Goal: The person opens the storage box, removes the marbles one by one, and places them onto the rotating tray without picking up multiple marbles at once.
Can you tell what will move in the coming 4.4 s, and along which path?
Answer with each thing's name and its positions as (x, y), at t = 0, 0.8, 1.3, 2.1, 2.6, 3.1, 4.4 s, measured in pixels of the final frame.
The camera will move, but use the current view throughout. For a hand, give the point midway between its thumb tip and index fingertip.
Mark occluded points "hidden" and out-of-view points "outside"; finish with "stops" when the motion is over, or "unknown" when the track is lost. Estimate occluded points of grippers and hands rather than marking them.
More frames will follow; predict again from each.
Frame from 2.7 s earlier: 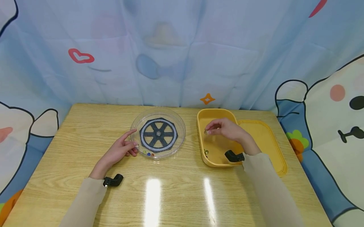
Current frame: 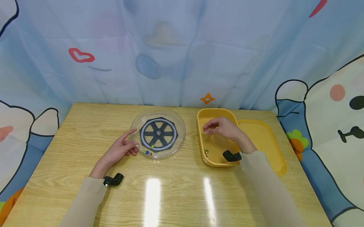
greenish clear glass marble: (206, 151) (206, 151) (206, 151) (207, 145) (204, 138) (188, 133) hidden
right hand: (213, 130) (216, 149) (216, 149) (216, 143) (214, 137) (199, 133) (193, 130)

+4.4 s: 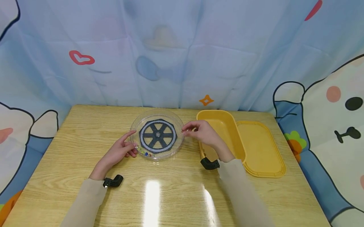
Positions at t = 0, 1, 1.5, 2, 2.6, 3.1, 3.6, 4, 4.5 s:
yellow glass marble: (204, 154) (204, 154) (205, 153) (204, 152) (202, 138) (192, 133) (172, 136) (168, 136) (154, 156)
right hand: (193, 131) (213, 142) (213, 149) (213, 149) (212, 139) (202, 134) (183, 135) (179, 137) (179, 137)

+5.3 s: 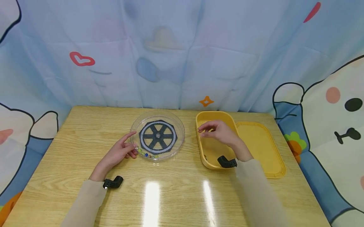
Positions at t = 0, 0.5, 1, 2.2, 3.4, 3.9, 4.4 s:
dark amber glass marble: (205, 156) (205, 156) (206, 156) (206, 156) (205, 156) (204, 154) (203, 146)
right hand: (209, 132) (215, 148) (215, 154) (216, 156) (215, 154) (213, 154) (213, 145)

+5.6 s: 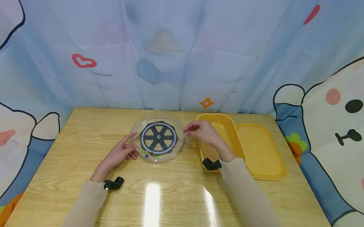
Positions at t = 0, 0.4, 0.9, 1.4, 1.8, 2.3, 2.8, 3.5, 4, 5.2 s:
blue glass marble: hidden (205, 160) (205, 160) (205, 160) (205, 160) (203, 156) (203, 152) (203, 151) (204, 139) (168, 137)
right hand: (195, 132) (209, 134) (217, 154) (215, 156) (214, 151) (212, 152) (211, 151) (211, 150) (214, 139) (181, 138)

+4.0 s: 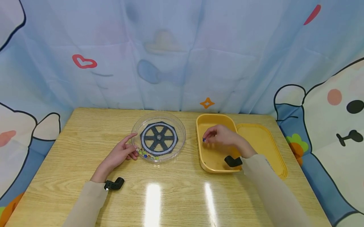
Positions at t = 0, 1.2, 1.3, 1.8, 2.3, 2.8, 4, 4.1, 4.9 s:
blue glass marble: (204, 140) (168, 138) (168, 138) (148, 150) stops
right hand: (214, 140) (181, 138) (181, 139) (181, 139) (196, 130) (215, 135) (214, 157) (214, 158) (213, 151)

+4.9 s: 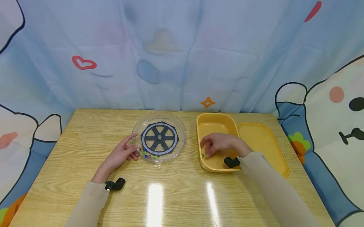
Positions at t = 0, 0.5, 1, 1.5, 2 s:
green glass marble: (203, 156) (202, 152) (204, 151) (204, 138) (187, 131)
right hand: (214, 150) (211, 152) (214, 150) (213, 138) (198, 131)

